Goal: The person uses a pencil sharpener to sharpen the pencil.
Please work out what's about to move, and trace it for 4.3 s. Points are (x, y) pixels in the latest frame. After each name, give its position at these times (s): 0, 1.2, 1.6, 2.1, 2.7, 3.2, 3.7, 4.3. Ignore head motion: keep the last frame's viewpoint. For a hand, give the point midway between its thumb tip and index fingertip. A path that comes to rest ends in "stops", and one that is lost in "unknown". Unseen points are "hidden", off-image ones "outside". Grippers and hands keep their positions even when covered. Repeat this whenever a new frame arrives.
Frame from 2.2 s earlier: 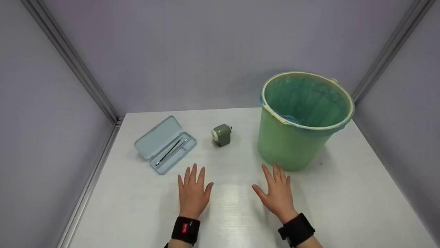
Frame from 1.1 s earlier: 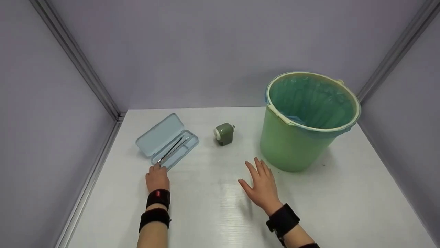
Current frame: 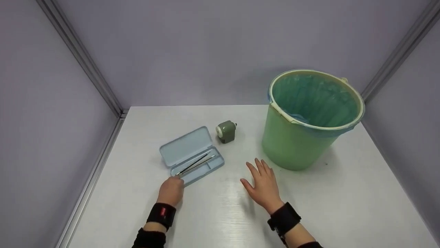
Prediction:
light blue pencil case: (192, 156) (229, 169) stops
yellow pencil: (196, 166) (228, 180) stops
left hand: (182, 184) (206, 191) (206, 191) (212, 181) (226, 177) (225, 177) (225, 179) (224, 175)
right hand: (245, 170) (250, 189) stops

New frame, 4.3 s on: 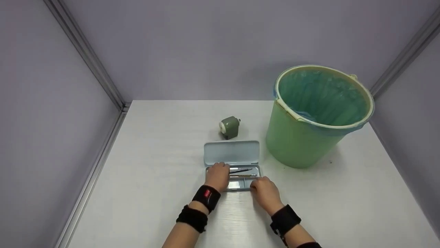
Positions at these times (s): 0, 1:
yellow pencil: (232, 176) (223, 159)
left hand: (227, 171) (219, 163)

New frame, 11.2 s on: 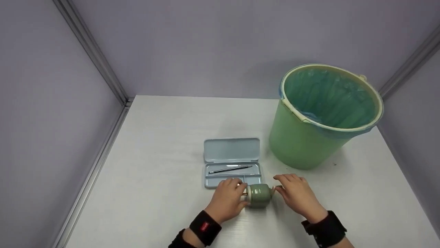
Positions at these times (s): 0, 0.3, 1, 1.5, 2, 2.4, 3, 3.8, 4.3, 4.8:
left hand: (249, 192) (263, 194) stops
right hand: (274, 182) (275, 184) (275, 183) (274, 194) (275, 208) (280, 207) (279, 187) (272, 199) (279, 211) (280, 197)

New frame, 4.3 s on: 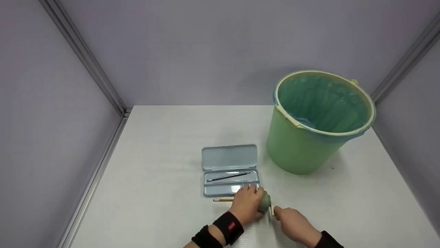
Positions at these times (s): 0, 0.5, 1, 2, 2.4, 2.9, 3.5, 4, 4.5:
right hand: (279, 217) (279, 203) (278, 192) (275, 215) (280, 212) (279, 191) (273, 196) (271, 204) (277, 214)

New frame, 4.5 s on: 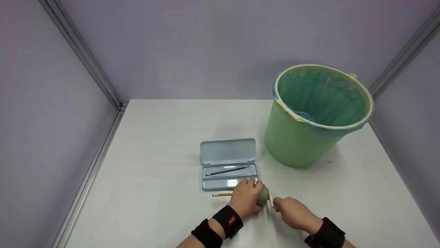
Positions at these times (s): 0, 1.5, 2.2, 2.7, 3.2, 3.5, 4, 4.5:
right hand: (276, 207) (275, 210) (274, 186) (270, 196) unknown

